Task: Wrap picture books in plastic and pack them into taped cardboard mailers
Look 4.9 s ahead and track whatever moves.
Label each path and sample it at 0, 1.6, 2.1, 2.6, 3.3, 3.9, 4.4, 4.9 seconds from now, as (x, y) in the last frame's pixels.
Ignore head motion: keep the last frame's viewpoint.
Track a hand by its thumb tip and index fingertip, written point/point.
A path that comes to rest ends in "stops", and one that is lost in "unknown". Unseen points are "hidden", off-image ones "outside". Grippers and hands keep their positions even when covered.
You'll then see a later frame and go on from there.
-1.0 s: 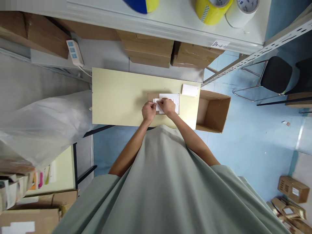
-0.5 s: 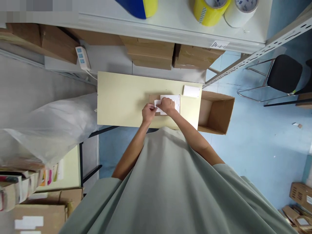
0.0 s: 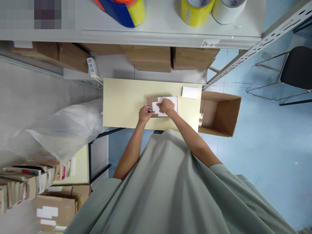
small taped cardboard mailer with white labels: (162, 107) (191, 138) (205, 139) (230, 130) (211, 109) (197, 107) stops
left hand: (155, 112)/(152, 109) (178, 139)/(175, 134) (192, 141)/(190, 136) (221, 133)/(218, 128) (204, 112)/(201, 108) (193, 109)/(189, 106) (199, 116)/(196, 113) (212, 124)/(209, 120)
right hand: (158, 104)/(160, 109) (204, 139)/(200, 138) unknown

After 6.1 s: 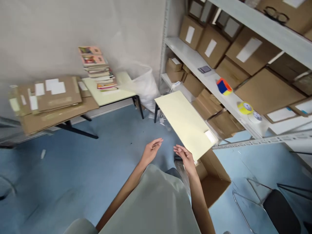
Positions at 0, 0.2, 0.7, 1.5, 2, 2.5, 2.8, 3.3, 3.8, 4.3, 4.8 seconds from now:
small pink picture book: (93, 60) (93, 60) (93, 60) (93, 60) (91, 62) (86, 58) (98, 50) (143, 67) (181, 84) (189, 88) (188, 87)
left hand: (162, 143)/(163, 140) (142, 136)/(145, 134) (102, 106)/(106, 108) (87, 66)/(88, 63) (91, 68)/(96, 65) (88, 63)/(95, 63) (93, 50)/(100, 55) (140, 76)/(146, 73) (174, 81)/(173, 80) (186, 85)/(185, 91) (185, 91)/(186, 92)
right hand: (179, 148)/(175, 146) (158, 138)/(157, 137) (122, 103)/(123, 107) (105, 66)/(109, 75) (100, 63)/(105, 70) (90, 61)/(96, 69) (94, 54)/(101, 61) (137, 64)/(141, 71) (186, 84)/(182, 88) (194, 88)/(190, 92) (186, 87)/(185, 90)

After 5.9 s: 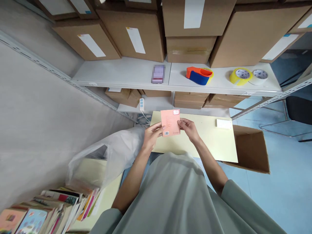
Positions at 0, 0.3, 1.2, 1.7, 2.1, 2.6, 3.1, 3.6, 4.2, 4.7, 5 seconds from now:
small pink picture book: (171, 122) (169, 121) (166, 126) (166, 123) (166, 127) (166, 123) (165, 123) (165, 122) (172, 120) (166, 123) (161, 122)
left hand: (166, 126)/(165, 122) (167, 129)/(167, 124) (160, 130)/(158, 124) (162, 129)/(157, 128) (158, 126)/(157, 129) (158, 126)/(156, 125) (158, 121)/(155, 132) (148, 118)/(155, 128) (168, 130)/(172, 127) (161, 124)/(161, 121) (158, 122)/(158, 120)
right hand: (178, 120)/(176, 121) (168, 129)/(166, 124) (172, 126)/(168, 127) (173, 124)/(171, 122) (172, 128)/(171, 130) (173, 123)/(171, 121) (171, 119)/(175, 127) (176, 115)/(174, 124) (167, 123)/(168, 120) (170, 122)/(170, 122) (164, 121)/(165, 123)

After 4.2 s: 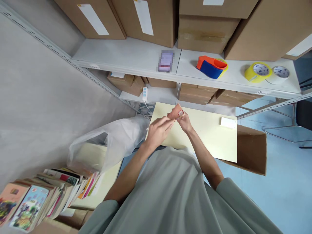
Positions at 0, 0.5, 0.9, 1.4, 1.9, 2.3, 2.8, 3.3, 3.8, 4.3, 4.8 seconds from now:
small pink picture book: (175, 113) (169, 116) (164, 115) (161, 116) (167, 132) (164, 116) (161, 115) stops
left hand: (172, 124)/(176, 121) (165, 117)/(165, 114) (161, 114)/(161, 112) (159, 116)/(159, 113) unknown
right hand: (171, 116)/(172, 113) (174, 115)/(174, 115) (168, 114)/(169, 116) (166, 116)/(166, 118) (169, 132)/(172, 133) (168, 118)/(170, 117) (156, 123)/(161, 122) (107, 138)/(115, 134) (79, 155)/(93, 149) (82, 157)/(97, 151) (82, 159)/(96, 153)

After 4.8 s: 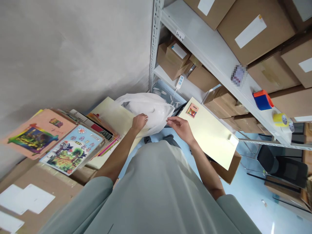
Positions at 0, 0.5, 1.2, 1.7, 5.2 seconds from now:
translucent plastic wrapping sheet: (152, 118) (151, 118) (179, 126) (210, 129) (195, 130)
left hand: (147, 120)/(149, 119) (141, 117)/(144, 117) (172, 117)/(174, 104) (196, 116)/(197, 114) unknown
right hand: (168, 121)/(166, 120) (161, 120)/(161, 112) (194, 117)/(188, 118) (238, 130)/(230, 131) (222, 146)/(223, 146)

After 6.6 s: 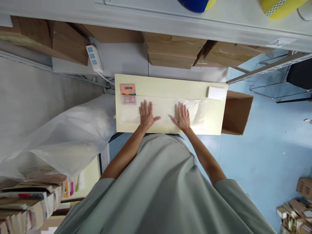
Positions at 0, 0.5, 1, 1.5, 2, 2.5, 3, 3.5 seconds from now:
small pink picture book: (128, 94) (128, 94) (128, 94) (131, 95) (130, 89) (189, 114) (185, 112) (185, 111)
left hand: (163, 117)/(151, 102) (152, 121)/(143, 104) (128, 102)/(126, 94) (130, 93)/(126, 92) (125, 87)/(123, 89) (188, 109)/(183, 110) (182, 110)/(180, 108) (181, 110)/(179, 109)
right hand: (172, 116)/(178, 106) (182, 116)/(188, 107) (135, 118)/(137, 107) (131, 116)/(134, 105) (142, 109)/(148, 97) (195, 115)/(191, 116) (191, 115)/(189, 115) (200, 117)/(201, 117)

